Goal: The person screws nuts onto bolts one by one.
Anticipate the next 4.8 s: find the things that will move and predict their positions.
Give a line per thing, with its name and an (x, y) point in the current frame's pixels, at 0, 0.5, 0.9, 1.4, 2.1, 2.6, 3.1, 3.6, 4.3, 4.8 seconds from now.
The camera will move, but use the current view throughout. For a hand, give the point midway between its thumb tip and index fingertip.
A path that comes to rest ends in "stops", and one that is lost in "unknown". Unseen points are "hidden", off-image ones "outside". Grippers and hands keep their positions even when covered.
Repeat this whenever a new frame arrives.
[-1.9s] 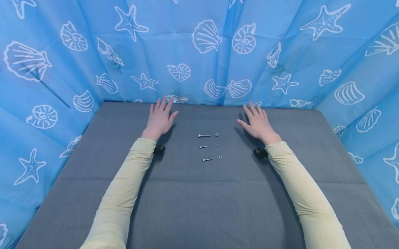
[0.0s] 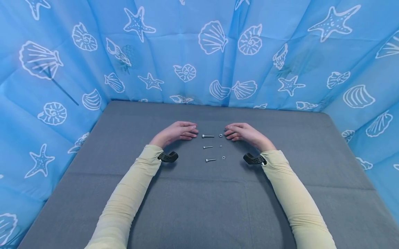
large silver bolt: (208, 136) (208, 136) (208, 136) (208, 137) (208, 137) (207, 131) (209, 126) (214, 124) stops
large silver hex nut: (221, 136) (221, 136) (221, 136) (221, 136) (221, 136) (223, 129) (224, 125) stops
left hand: (200, 126) (205, 131) (207, 135) (208, 136) (208, 137) (206, 133) (207, 127) (212, 126) stops
right hand: (232, 128) (229, 131) (227, 135) (225, 137) (226, 135) (228, 129) (228, 127) stops

